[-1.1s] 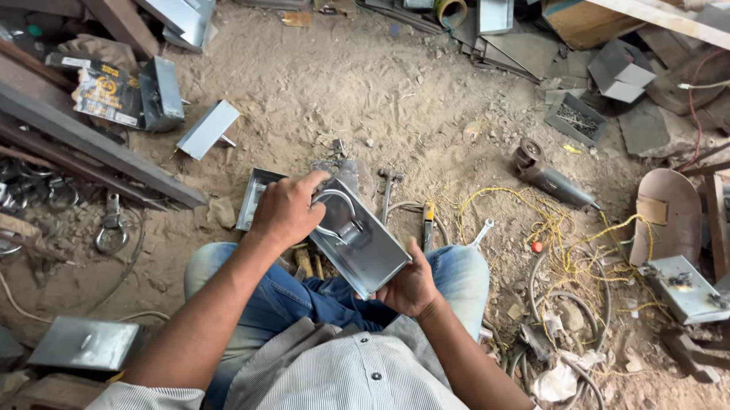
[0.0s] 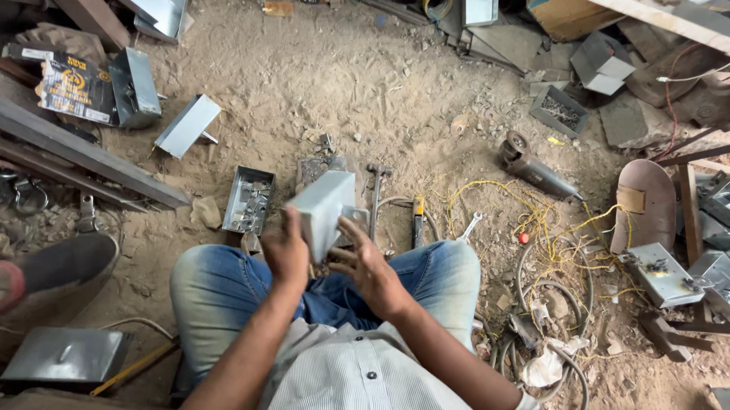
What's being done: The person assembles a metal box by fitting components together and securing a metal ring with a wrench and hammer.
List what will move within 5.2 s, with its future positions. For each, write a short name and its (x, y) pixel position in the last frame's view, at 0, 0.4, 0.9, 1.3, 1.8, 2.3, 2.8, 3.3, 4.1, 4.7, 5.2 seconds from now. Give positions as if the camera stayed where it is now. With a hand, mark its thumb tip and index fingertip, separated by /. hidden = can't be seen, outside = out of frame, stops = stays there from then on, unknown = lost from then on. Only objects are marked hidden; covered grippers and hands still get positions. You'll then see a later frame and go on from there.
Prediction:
rectangular metal box with ring and tab: (324, 213) (290, 214) (290, 221) (289, 223) (285, 231) (284, 232) (295, 228) (291, 199) (315, 201) stops
small metal hammer: (375, 196) (375, 196) (375, 196) (375, 196) (375, 196) (374, 191) (395, 173) (388, 213) (337, 202) (341, 191) (342, 198)
left hand: (300, 212)/(310, 232) (231, 220)/(261, 210) (230, 227)/(258, 215) (228, 231)/(253, 220) (224, 238)/(253, 227) (223, 241)/(249, 228) (235, 236)/(257, 225) (237, 207)/(262, 194) (260, 205)/(282, 201) (265, 203)/(289, 204) (265, 202)/(290, 206)
right hand: (368, 247)/(343, 221) (411, 251)/(383, 238) (402, 249)/(382, 243) (381, 215)/(377, 218) (367, 225)/(378, 212) (369, 225)/(378, 213) (400, 195)/(395, 203) (395, 222)/(386, 234) (351, 211)/(358, 232) (354, 206)/(363, 229) (355, 213)/(362, 238)

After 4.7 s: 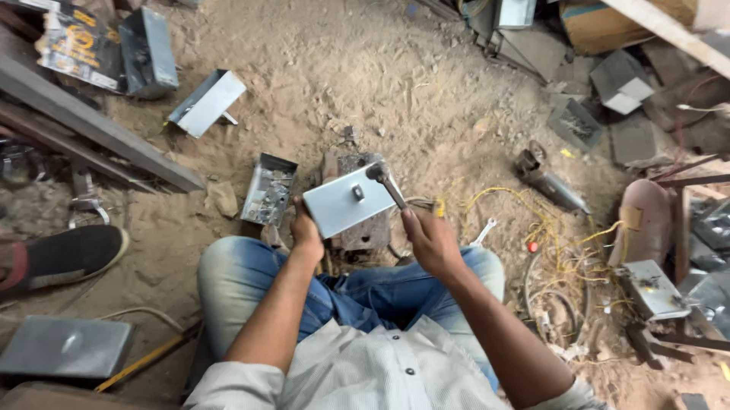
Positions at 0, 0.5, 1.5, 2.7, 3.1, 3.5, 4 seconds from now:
rectangular metal box with ring and tab: (349, 200) (348, 199) (376, 189) (342, 190) (345, 180) (354, 186) (358, 187)
small metal hammer: (397, 198) (400, 207) (452, 247) (535, 252) (534, 366) (516, 397) hidden
left hand: (294, 198)/(315, 200) (295, 197)/(317, 202) (345, 153)/(351, 181) (289, 164)/(304, 186) (300, 152)/(304, 162) (327, 148)/(320, 161) (332, 146)/(325, 160)
right hand: (409, 214)/(413, 238) (411, 223)/(414, 249) (461, 260)/(455, 285) (540, 269)/(529, 290) (530, 371)/(531, 379) (513, 408)/outside (524, 258)/(521, 259)

